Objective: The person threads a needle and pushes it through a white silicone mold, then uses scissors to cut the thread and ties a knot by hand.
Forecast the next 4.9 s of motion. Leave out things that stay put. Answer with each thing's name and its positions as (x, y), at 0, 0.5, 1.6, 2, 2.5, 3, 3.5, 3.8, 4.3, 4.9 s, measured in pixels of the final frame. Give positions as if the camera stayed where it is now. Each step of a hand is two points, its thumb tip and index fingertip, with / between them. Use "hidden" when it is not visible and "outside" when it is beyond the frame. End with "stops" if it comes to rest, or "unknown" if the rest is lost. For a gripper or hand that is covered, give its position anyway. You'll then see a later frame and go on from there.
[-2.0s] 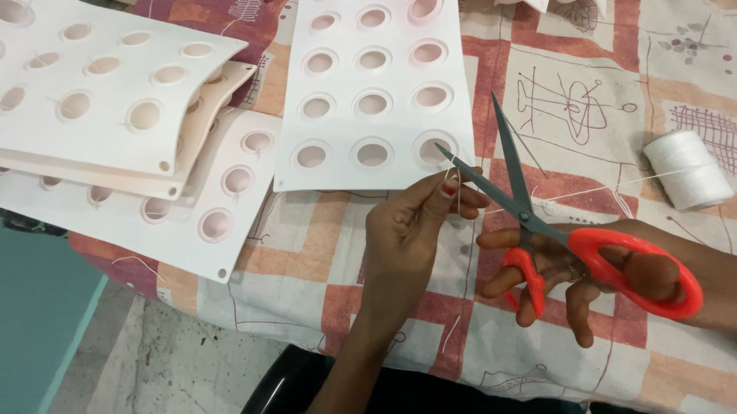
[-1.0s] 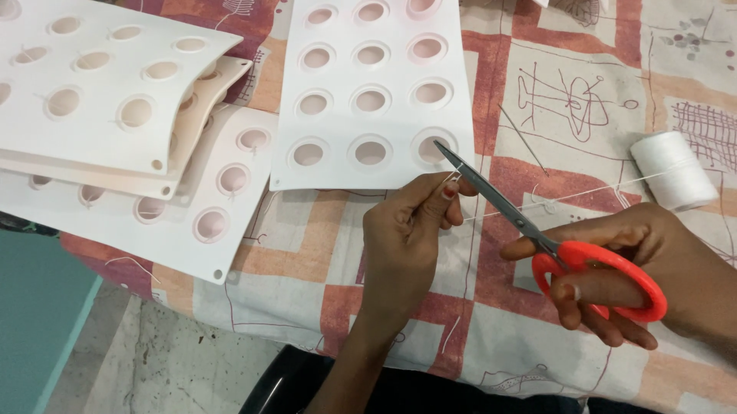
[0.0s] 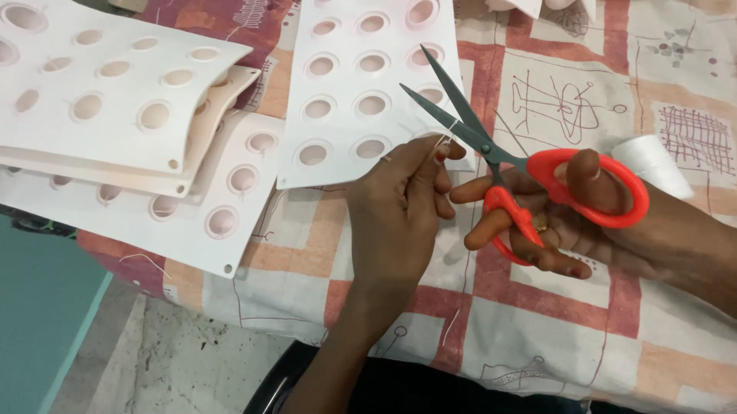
red-handled scissors: (503, 158) (550, 151) (531, 158) (570, 132) (630, 156) (578, 203) (569, 195) (565, 200) (567, 198) (563, 194)
white thread strand: (447, 136) (429, 185) (479, 235) (479, 235) (481, 108) (475, 106) (491, 119) (492, 123) (480, 121) (491, 140)
left hand: (440, 154)/(457, 150) (417, 153)/(438, 144) (429, 253)/(432, 240) (456, 218)/(453, 213) (459, 118)/(468, 120) (454, 115)/(467, 110) (485, 136)/(478, 134) (490, 137)/(480, 131) (456, 119)/(501, 126) (484, 149)/(499, 141)
right hand: (586, 159)/(476, 196) (546, 180)/(510, 167) (534, 197)/(504, 168) (592, 173)/(535, 146) (659, 193)/(552, 190) (600, 208)/(502, 231) (711, 231)/(503, 216) (637, 226)/(492, 220) (630, 206)/(494, 223) (622, 212)/(492, 217)

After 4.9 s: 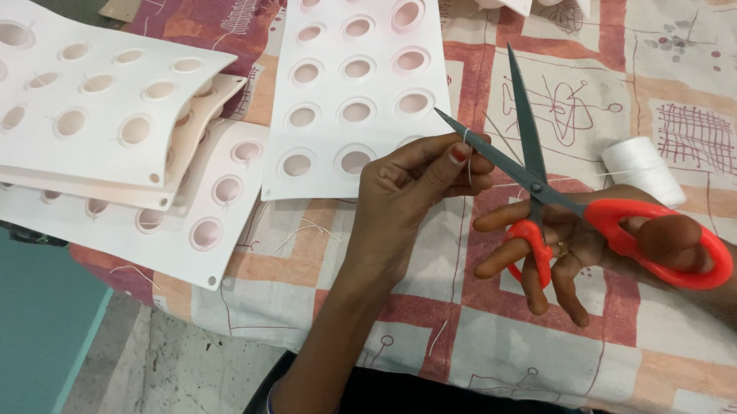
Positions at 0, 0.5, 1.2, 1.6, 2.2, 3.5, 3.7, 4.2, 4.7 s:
red-handled scissors: (546, 194) (526, 196) (573, 153) (573, 144) (582, 136) (509, 183) (505, 188) (516, 190) (548, 173)
white thread strand: (466, 144) (474, 147) (443, 157) (493, 262) (492, 188) (454, 113) (451, 119) (447, 112) (451, 203)
left hand: (457, 154)/(475, 144) (469, 165)/(481, 152) (428, 173)/(436, 151) (375, 232)/(387, 196) (459, 200)/(458, 194) (399, 134)/(403, 135) (404, 139)/(407, 138) (409, 141)/(411, 145) (348, 219)/(340, 200)
right hand: (602, 210)/(479, 220) (596, 234)/(489, 219) (570, 183)/(527, 187) (576, 172)/(541, 179) (621, 153)/(539, 175) (556, 205)/(454, 213) (518, 233)/(463, 222) (523, 218)/(490, 227) (552, 202)/(519, 210)

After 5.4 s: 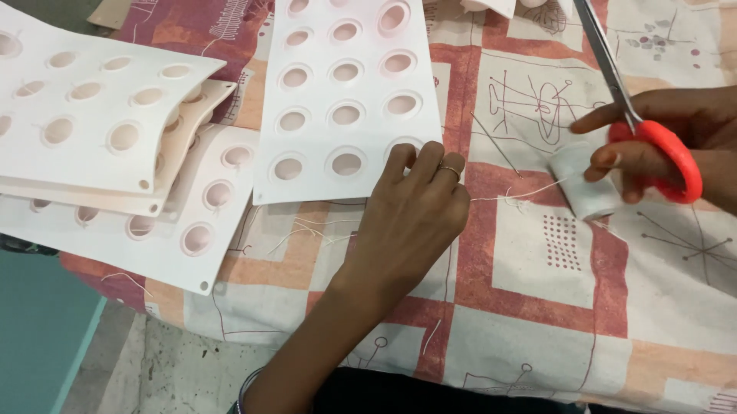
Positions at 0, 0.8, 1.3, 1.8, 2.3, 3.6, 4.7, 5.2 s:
red-handled scissors: (631, 116) (583, 113) (659, 112) (517, 239) (473, 223) (550, 185) (516, 225) (500, 202)
spool of white thread: (584, 181) (551, 146) (572, 173) (567, 153) stops
white thread strand: (489, 199) (470, 164) (399, 125) (376, 138) (379, 155) (474, 178) (421, 153) (421, 146)
left hand: (436, 202)/(437, 210) (446, 179)/(448, 180) (366, 134)/(377, 128) (341, 148)/(351, 143) (350, 166)/(359, 163) (435, 179)/(430, 156) (381, 130)/(372, 124) (377, 141)/(371, 134)
right hand: (604, 147)/(591, 133) (590, 153)/(600, 109) (616, 145)/(558, 139) (521, 246)/(449, 258) (486, 247)/(436, 245) (570, 204)/(500, 218) (523, 245)/(456, 258) (513, 212)/(476, 246)

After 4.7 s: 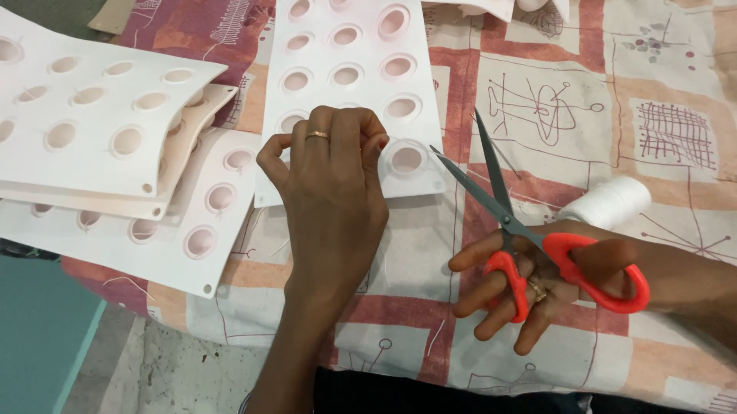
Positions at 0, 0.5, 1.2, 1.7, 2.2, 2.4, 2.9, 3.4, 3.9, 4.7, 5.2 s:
red-handled scissors: (516, 228) (501, 206) (551, 175) (632, 117) (599, 201) (609, 171) (627, 23) (506, 110) (531, 71) (510, 93) (484, 117)
spool of white thread: (607, 205) (607, 205) (607, 205) (607, 205) (591, 229) (597, 199) (510, 115) stops
white thread strand: (420, 158) (420, 151) (465, 219) (465, 219) (493, 201) (492, 196) (438, 147) (420, 162) (451, 114) (418, 144) (414, 152)
left hand: (382, 136)/(373, 130) (378, 147)/(372, 140) (345, 214)/(347, 203) (461, 220)/(465, 219) (445, 207)/(462, 190) (436, 201)/(448, 186) (401, 175)/(401, 177) (401, 222)/(406, 218) (407, 191)/(408, 169) (407, 168)/(417, 150) (409, 164)/(416, 143)
right hand: (523, 248)/(456, 261) (513, 215)/(476, 249) (571, 181)/(520, 216) (681, 141)/(568, 163) (610, 244)/(595, 183) (619, 226)/(608, 182) (582, 77)/(585, 36) (466, 158)/(485, 125) (460, 125)/(498, 104) (457, 141)/(483, 129) (453, 154)/(459, 157)

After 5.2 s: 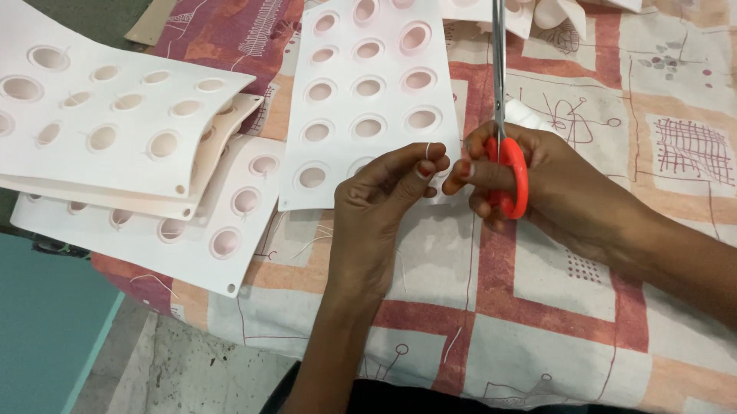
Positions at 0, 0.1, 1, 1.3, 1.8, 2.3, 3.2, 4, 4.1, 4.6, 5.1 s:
red-handled scissors: (501, 129) (511, 124) (530, 243) (514, 234) (500, 217) (537, 166) (553, 137) (568, 142) (571, 143) (563, 137) (549, 152)
white thread strand: (432, 161) (429, 156) (421, 152) (425, 155) (445, 163) (440, 167) (468, 168) (489, 175) (489, 176) (484, 155) (472, 169)
left hand: (428, 171)/(435, 152) (430, 172)/(435, 154) (424, 163)/(402, 149) (427, 163)/(407, 151) (442, 173)/(417, 160) (442, 170)/(414, 153) (414, 182)/(395, 152) (489, 186)/(482, 167) (494, 187)/(487, 173) (479, 152)/(497, 142) (459, 149)/(472, 133)
right hand: (470, 163)/(475, 166) (487, 150)/(474, 167) (558, 267)/(488, 296) (546, 262)/(482, 288) (530, 269)/(506, 271) (506, 196)/(493, 215) (502, 168)/(493, 171) (511, 176)/(504, 176) (512, 176)/(505, 175) (506, 169)/(499, 176) (499, 186)/(492, 190)

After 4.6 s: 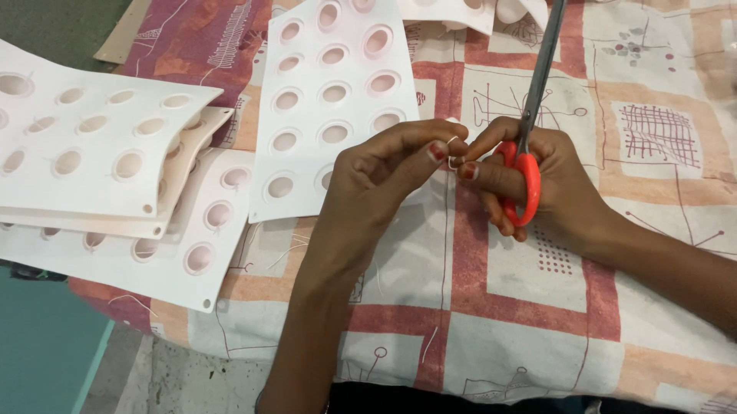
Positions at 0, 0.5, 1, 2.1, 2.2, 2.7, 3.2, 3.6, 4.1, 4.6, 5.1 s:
red-handled scissors: (525, 132) (513, 148) (498, 211) (486, 208) (489, 204) (489, 170) (489, 162) (532, 139) (537, 143) (547, 120) (512, 142)
white thread strand: (450, 155) (440, 170) (395, 124) (432, 151) (427, 151) (425, 144) (449, 163) (477, 156) (479, 155) (458, 167) (442, 162)
left hand: (439, 155)/(457, 142) (420, 152)/(434, 135) (404, 140)/(398, 119) (426, 153)/(392, 151) (422, 151)/(390, 151) (416, 156)/(389, 139) (441, 171)/(417, 147) (376, 177)/(368, 159) (348, 214)/(376, 186) (429, 195)/(437, 185) (432, 184)/(441, 164)
right hand: (472, 167)/(467, 175) (466, 185)/(462, 189) (502, 222)/(457, 247) (495, 216)/(474, 264) (486, 216)/(475, 258) (446, 196)/(420, 180) (446, 191)/(438, 186) (477, 169)/(477, 175) (479, 172)/(478, 177) (495, 155)/(489, 157) (477, 159)/(458, 171)

